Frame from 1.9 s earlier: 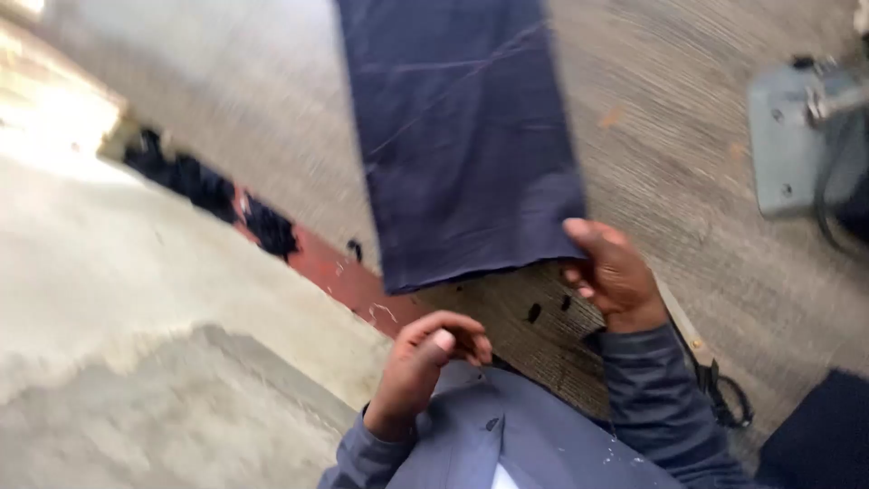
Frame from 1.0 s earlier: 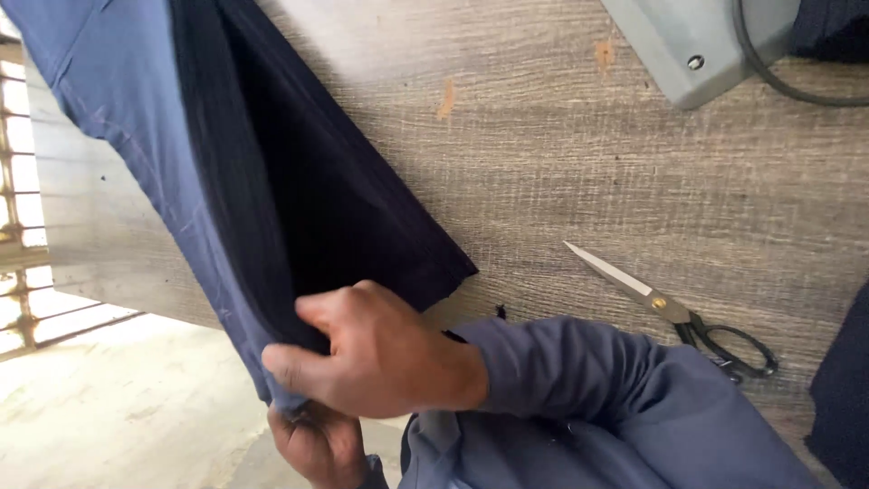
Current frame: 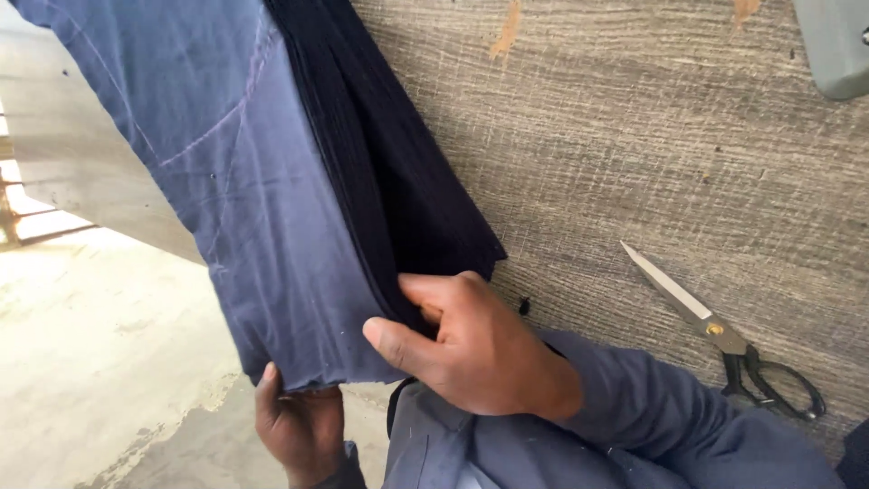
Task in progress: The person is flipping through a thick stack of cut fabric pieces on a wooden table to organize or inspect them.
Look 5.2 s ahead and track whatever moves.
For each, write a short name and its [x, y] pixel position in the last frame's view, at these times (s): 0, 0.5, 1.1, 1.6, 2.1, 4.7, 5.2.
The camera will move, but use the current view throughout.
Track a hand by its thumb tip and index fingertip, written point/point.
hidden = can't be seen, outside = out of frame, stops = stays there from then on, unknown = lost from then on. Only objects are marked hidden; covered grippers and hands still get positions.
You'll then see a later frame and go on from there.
stack of navy fabric pieces: [278, 136] [278, 133] [285, 134] [283, 123] [271, 126] [286, 75] [266, 104]
left hand: [271, 366]/[274, 328] [291, 360]/[293, 325] [294, 358]/[290, 327] [295, 353]/[318, 362] [302, 355]/[317, 369] unknown
right hand: [367, 327]/[438, 335] [404, 310]/[467, 318] [431, 289]/[497, 291] [446, 266]/[485, 290] [404, 224]/[413, 185] [362, 308]/[436, 318] [405, 294]/[467, 303]

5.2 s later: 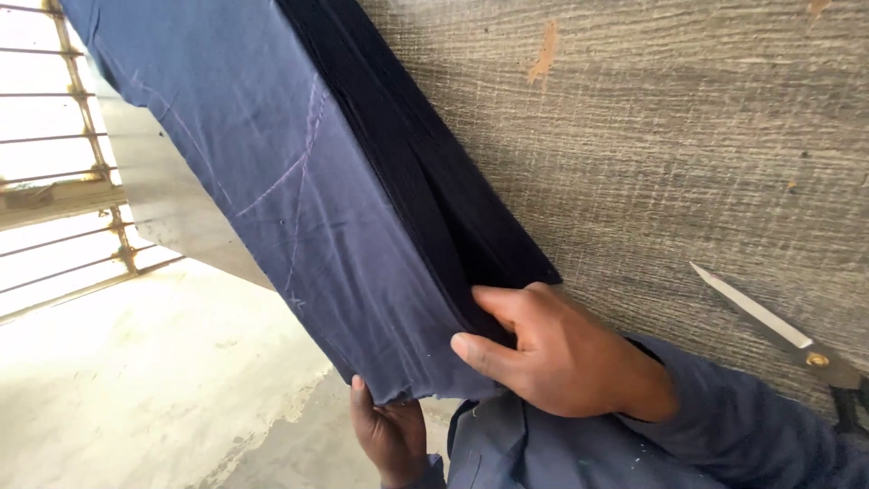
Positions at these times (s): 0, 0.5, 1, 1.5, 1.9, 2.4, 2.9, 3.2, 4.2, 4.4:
left hand: [354, 381]/[363, 344] [340, 383]/[343, 344] [349, 381]/[372, 379] [353, 380]/[373, 383] [354, 380]/[376, 394] [351, 382]/[373, 391] [353, 380]/[373, 392] [354, 378]/[375, 385] [353, 380]/[372, 394] [354, 381]/[371, 393]
right hand: [453, 338]/[514, 346] [465, 326]/[531, 329] [482, 318]/[547, 317] [489, 316]/[564, 324] [519, 284]/[514, 271] [515, 277]/[498, 274] [481, 315]/[483, 254] [477, 308]/[465, 238] [478, 298]/[460, 245] [475, 297]/[459, 244]

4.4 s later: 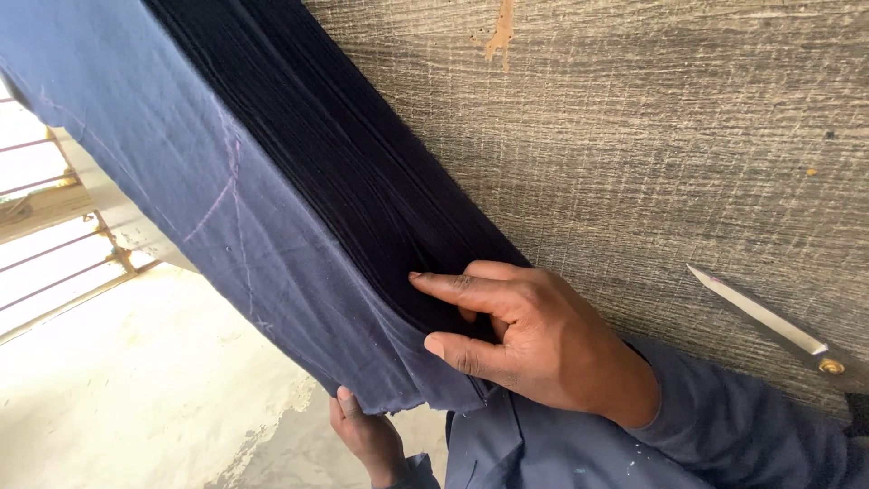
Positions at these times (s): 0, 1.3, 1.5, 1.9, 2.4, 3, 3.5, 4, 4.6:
stack of navy fabric pieces: [265, 177] [251, 178] [223, 217] [243, 201] [224, 230] [195, 204] [220, 191] [248, 174] [263, 187]
left hand: [340, 390]/[361, 399] [333, 402]/[357, 420] [356, 435]/[391, 419] [327, 434]/[350, 364] [321, 432]/[347, 371] [323, 427]/[348, 372] [290, 447]/[317, 374] [305, 435]/[323, 382] [346, 407]/[362, 379]
right hand: [431, 343]/[411, 276] [408, 396]/[463, 376] [376, 433]/[440, 428] [352, 459]/[424, 450] outside outside [359, 447]/[429, 460] [395, 416]/[455, 433] [427, 380]/[495, 389]

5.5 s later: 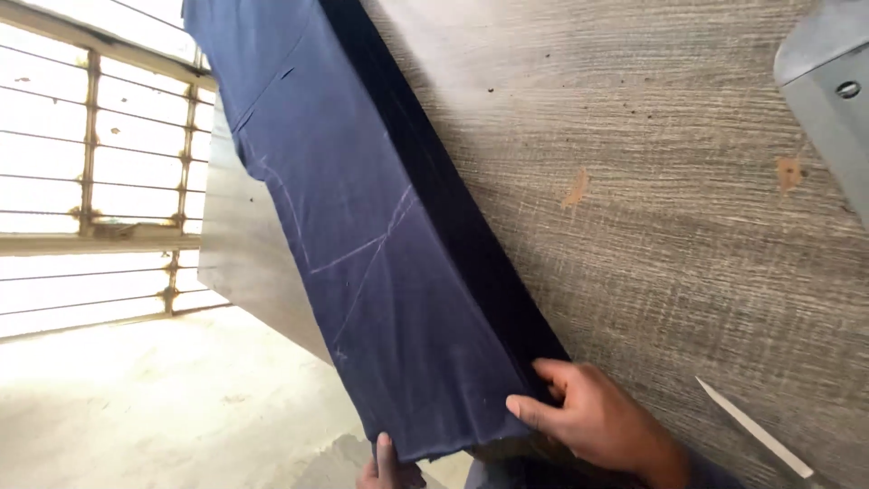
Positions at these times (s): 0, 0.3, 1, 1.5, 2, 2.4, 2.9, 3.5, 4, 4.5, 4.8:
stack of navy fabric pieces: [380, 211] [386, 227] [410, 246] [413, 237] [400, 240] [404, 229] [405, 220] [403, 214] [405, 212] [392, 229] [371, 234]
left hand: [393, 447]/[387, 454] [360, 445]/[319, 421] [407, 373]/[359, 346] [405, 372]/[361, 342] [401, 377]/[356, 346] [402, 377]/[358, 347] [406, 371]/[362, 342] [408, 364]/[361, 336] [406, 365]/[360, 338] [399, 377]/[355, 347] [394, 385]/[350, 354]
right hand: [507, 407]/[535, 419] [509, 407]/[550, 419] [513, 405]/[584, 413] [542, 371]/[593, 383] [535, 297]/[536, 310] [501, 244]/[484, 237] [484, 220]/[453, 181] [468, 207]/[430, 171] [456, 198]/[446, 195] [443, 286]/[471, 249] [453, 396]/[494, 376]

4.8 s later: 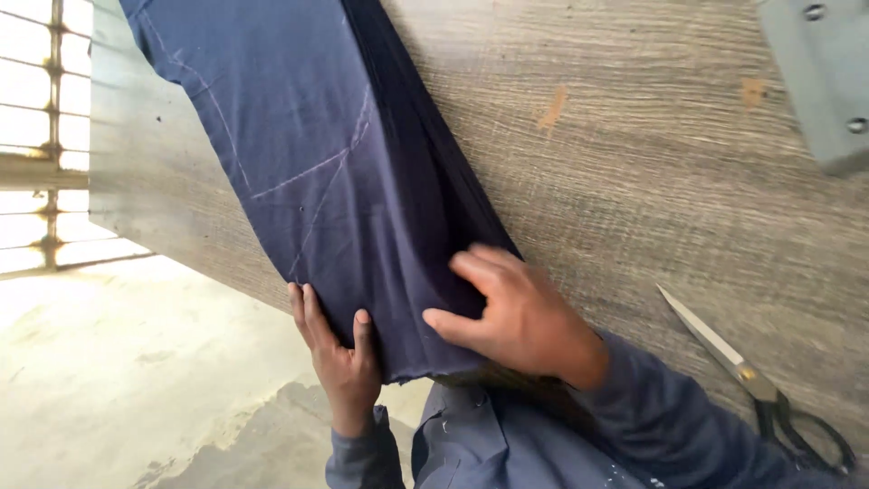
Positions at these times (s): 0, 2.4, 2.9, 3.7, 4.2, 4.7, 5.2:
stack of navy fabric pieces: [333, 143] [407, 136] [407, 135] [375, 158] [368, 166] [356, 170] [350, 150]
right hand: [432, 316]/[472, 294] [389, 322]/[410, 328] [438, 302]/[425, 301] [466, 296]/[475, 282] [488, 307]/[546, 314] [489, 309]/[535, 310] [461, 210]/[472, 182]

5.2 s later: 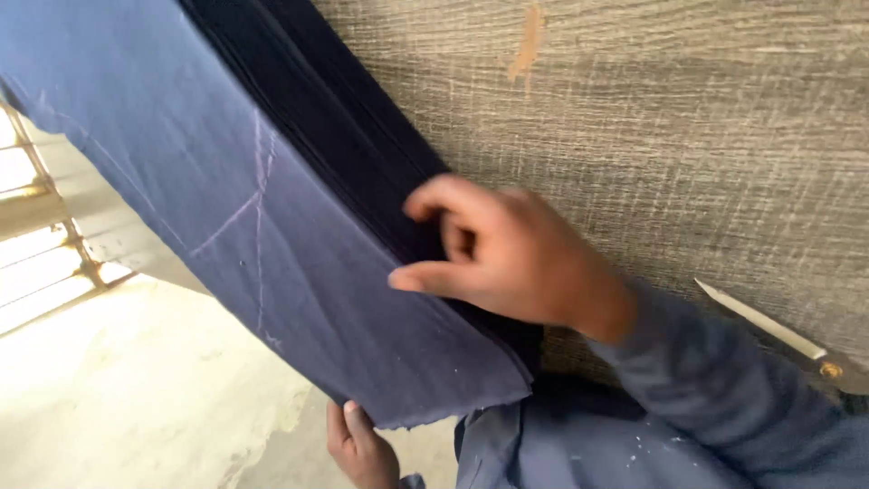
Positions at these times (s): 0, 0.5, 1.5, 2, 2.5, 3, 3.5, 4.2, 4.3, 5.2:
stack of navy fabric pieces: [272, 190] [277, 192] [261, 193] [238, 226] [256, 212] [264, 216] [282, 209] [292, 206] [294, 204] [297, 236]
left hand: [347, 407]/[360, 406] [332, 375]/[331, 357] [332, 375]/[339, 366] [316, 446]/[319, 440] [338, 455]/[356, 385] [347, 427]/[366, 413] [351, 428]/[362, 389] [357, 423]/[370, 395] [358, 421]/[379, 414] [297, 431]/[260, 410]
right hand: [402, 288]/[419, 224] [353, 263]/[447, 239] [437, 383]/[496, 353] [430, 429]/[430, 367] outside [389, 486]/[413, 460] [429, 438]/[435, 412] [477, 370]/[561, 365] [479, 372]/[564, 370] [532, 286]/[518, 291]

